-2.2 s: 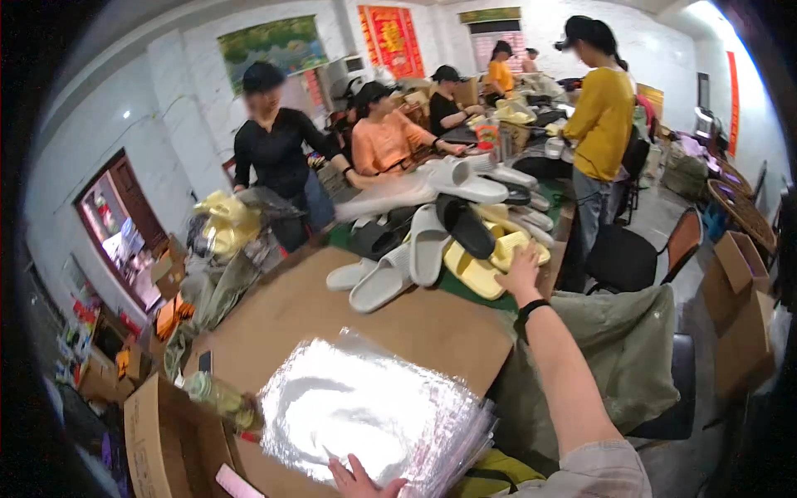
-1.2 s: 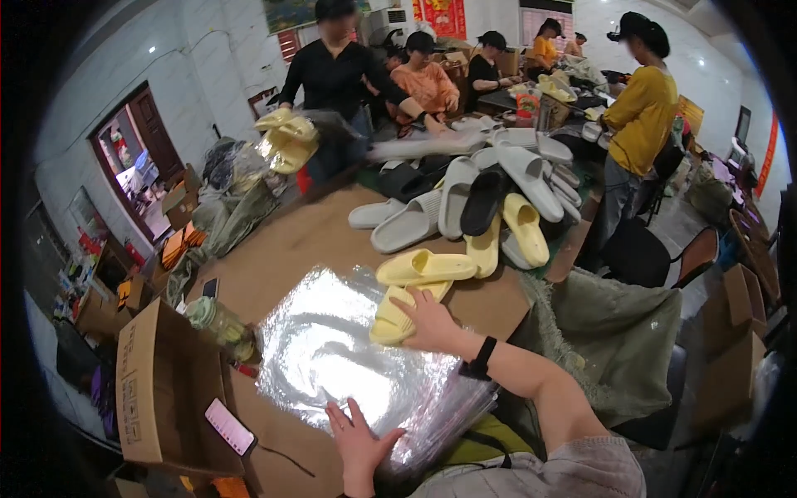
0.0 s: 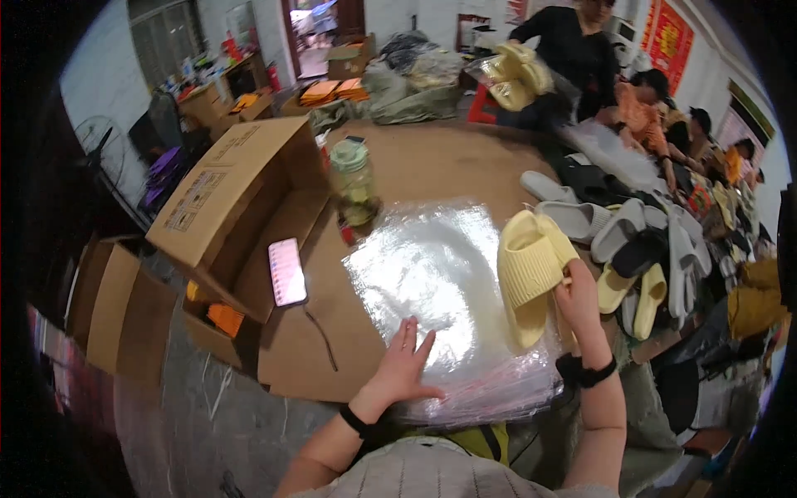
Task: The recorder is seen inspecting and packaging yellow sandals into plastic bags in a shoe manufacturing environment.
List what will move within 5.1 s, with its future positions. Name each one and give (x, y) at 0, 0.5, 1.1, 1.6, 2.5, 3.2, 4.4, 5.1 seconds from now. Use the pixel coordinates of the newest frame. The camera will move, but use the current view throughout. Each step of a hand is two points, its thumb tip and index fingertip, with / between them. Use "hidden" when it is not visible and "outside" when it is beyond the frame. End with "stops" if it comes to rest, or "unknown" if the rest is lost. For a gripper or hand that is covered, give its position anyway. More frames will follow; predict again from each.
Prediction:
pair of yellow sandals: (538, 274) (496, 300) (504, 319) (551, 338) (557, 371) (552, 375) (493, 387) (507, 383)
right hand: (557, 280)/(563, 269) (488, 313)/(509, 282) (510, 321)/(520, 309) (557, 344)/(558, 338) (564, 378)/(571, 367) (562, 382)/(567, 371) (506, 414)/(513, 397) (500, 397)/(509, 387)

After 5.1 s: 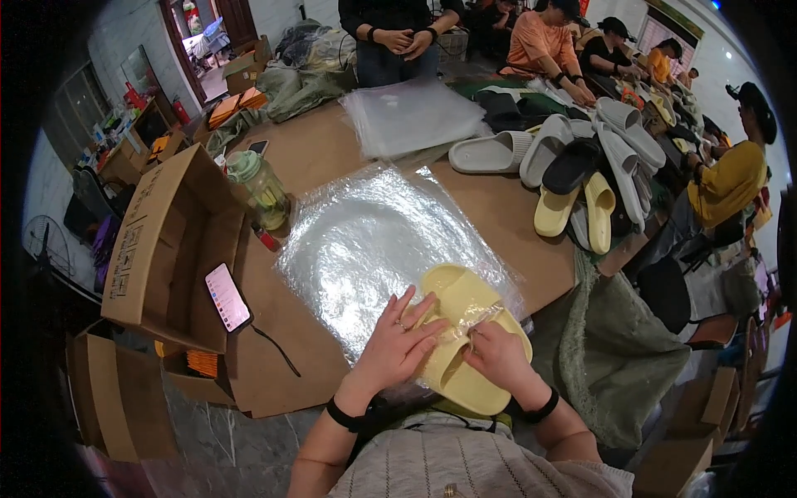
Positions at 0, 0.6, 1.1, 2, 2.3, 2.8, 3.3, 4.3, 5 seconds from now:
pair of yellow sandals: (468, 336) (417, 265) (413, 271) (405, 263) (406, 261) (465, 299) (651, 360) hidden hidden
pair of light grey sandals: (623, 172) (623, 172) (623, 172) (623, 172) (623, 172) (623, 172) (623, 172) (618, 162) (593, 148)
clear plastic bag: (396, 271) (398, 278) (400, 278) (396, 273) (397, 272) (452, 297) (645, 365) hidden hidden
left hand: (429, 338)/(446, 322) (453, 382)/(474, 356) (386, 336)/(360, 300) (387, 337)/(349, 294) (391, 343)/(344, 296) unknown
right hand: (465, 353)/(471, 340) (416, 279)/(429, 254) (541, 382)/(525, 376) (396, 266)/(420, 255) (403, 259)/(414, 255) (472, 306)/(479, 304) (634, 385)/(640, 376) (596, 191)/(610, 180) (574, 186)/(590, 174)

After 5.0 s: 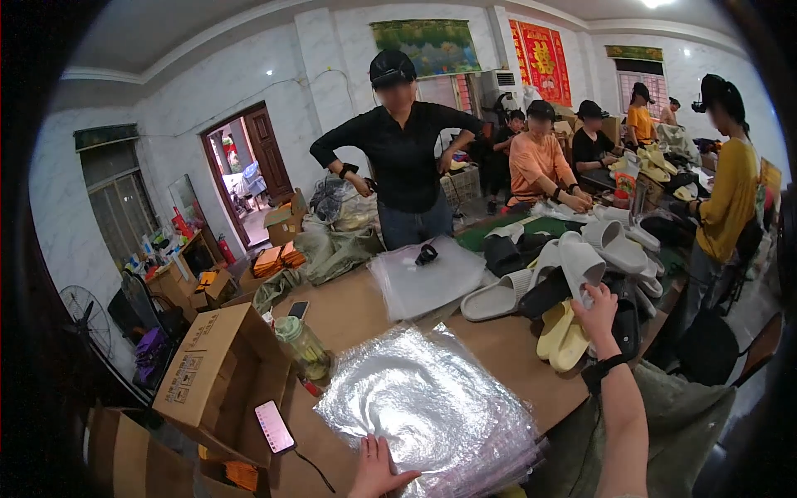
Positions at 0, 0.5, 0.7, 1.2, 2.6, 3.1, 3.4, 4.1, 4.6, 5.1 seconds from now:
pair of light grey sandals: (579, 266) (586, 259) (568, 258) (493, 324) (400, 410) (415, 414) (428, 402) (417, 419) (464, 406) (460, 432)
left hand: (418, 475)/(380, 439) (416, 475)/(373, 440) (418, 475)/(375, 439) (410, 480)/(373, 443) (423, 472)/(386, 438) (426, 471)/(386, 436) (425, 472)/(384, 439) (427, 476)/(388, 440) (422, 480)/(386, 440) (438, 487)/(416, 456)
right hand: (574, 305)/(588, 287) (575, 287)/(587, 277) (561, 297)/(574, 281) (484, 387)/(485, 366) (417, 466)/(408, 450) (447, 406)/(445, 393) (435, 397)/(440, 389) (437, 420)/(441, 410) (489, 417)/(494, 402) (467, 438)/(480, 432)

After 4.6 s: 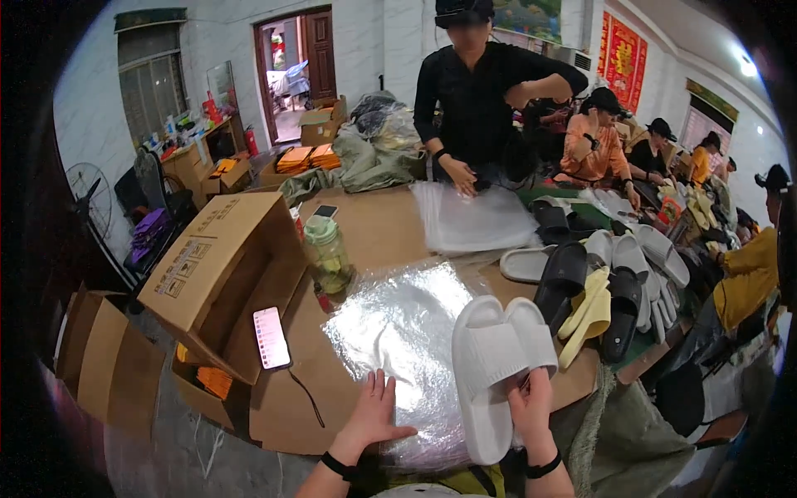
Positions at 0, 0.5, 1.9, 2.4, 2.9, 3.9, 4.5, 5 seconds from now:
pair of light grey sandals: (501, 367) (474, 392) (517, 413) (531, 411) (535, 417) (503, 437) (467, 389) (462, 369)
clear plastic bag: (423, 355) (423, 355) (425, 354) (423, 357) (423, 358) (437, 358) (437, 363) (438, 367)
left hand: (415, 432)/(389, 379) (431, 444)/(418, 404) (455, 448)/(447, 408) (448, 412)/(449, 398) (432, 391)/(445, 389) (452, 417)/(468, 394) (484, 469)/(508, 443) (421, 418)/(405, 377)
right hand: (511, 385)/(521, 371) (474, 399)/(488, 397) (525, 426)/(532, 410) (540, 428)/(550, 409) (544, 434)/(554, 416) (497, 445)/(507, 439) (470, 404)/(480, 397) (462, 457)/(461, 429)

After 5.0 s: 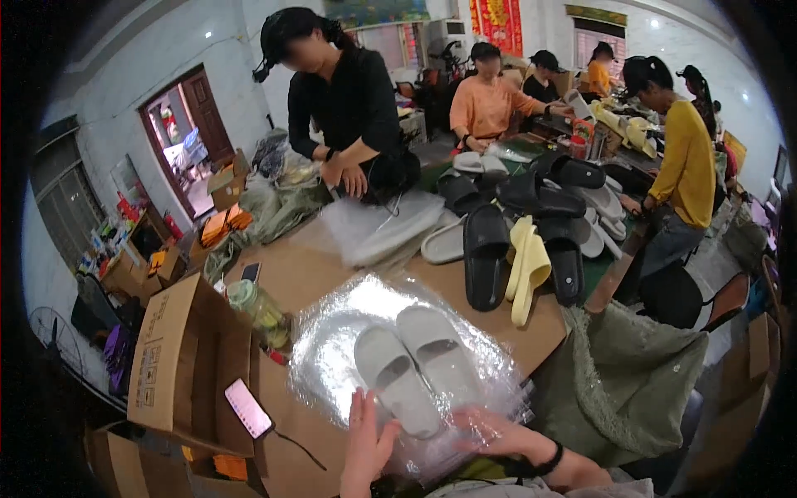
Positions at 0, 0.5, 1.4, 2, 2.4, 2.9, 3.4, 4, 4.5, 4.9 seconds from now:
pair of light grey sandals: (418, 367) (418, 364) (407, 367) (531, 375) (630, 365) hidden hidden hidden hidden hidden
pair of black sandals: (491, 251) (491, 251) (491, 251) (491, 251) (491, 251) (491, 251) (484, 247) (503, 222) (477, 202) (384, 349)
clear plastic bag: (405, 371) (398, 363) (408, 369) (530, 362) (630, 363) hidden hidden hidden hidden hidden
left hand: (401, 426)/(370, 395) (402, 424)/(367, 397) (392, 427)/(361, 392) (392, 433)/(361, 396) (401, 431)/(373, 394) (414, 437)/(372, 403) (418, 435)/(377, 401) stops
right hand: (457, 448)/(445, 422) (447, 365)/(460, 353) (406, 362)/(414, 358) (563, 366)/(556, 362) (641, 379)/(634, 374) (561, 322)/(559, 316) (468, 290)/(495, 267) (467, 273)/(504, 244) (463, 299)/(507, 228) (403, 406)/(404, 350)

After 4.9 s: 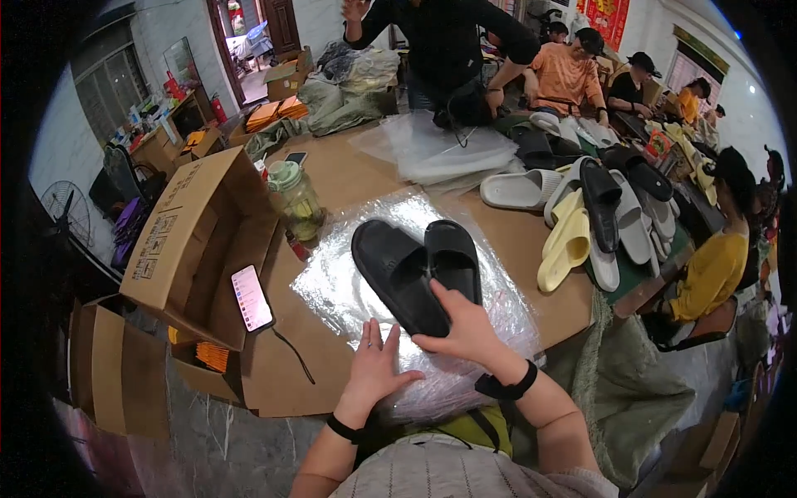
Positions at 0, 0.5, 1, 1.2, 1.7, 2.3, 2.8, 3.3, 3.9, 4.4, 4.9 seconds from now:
pair of black sandals: (421, 274) (414, 298) (460, 289) (497, 305) (497, 329) (494, 375) (479, 375) (442, 353) (459, 326) (448, 303) (448, 302)
left hand: (421, 377)/(392, 328) (419, 376)/(393, 332) (412, 381)/(396, 330) (401, 370)/(399, 322) (425, 365)/(425, 345) (413, 328)/(415, 318) (440, 360)/(452, 341) (430, 363)/(446, 340) (475, 418)/(503, 401) (407, 356)/(396, 322) (417, 357)/(396, 319)
right hand: (418, 340)/(438, 283) (414, 307)/(436, 274) (470, 286)/(483, 289) (505, 310)/(517, 317) (507, 334)/(517, 333) (516, 396)/(524, 383) (485, 388)/(496, 381) (449, 367)/(457, 354) (464, 332)/(477, 332) (476, 411)/(469, 392) (470, 310)/(481, 302)

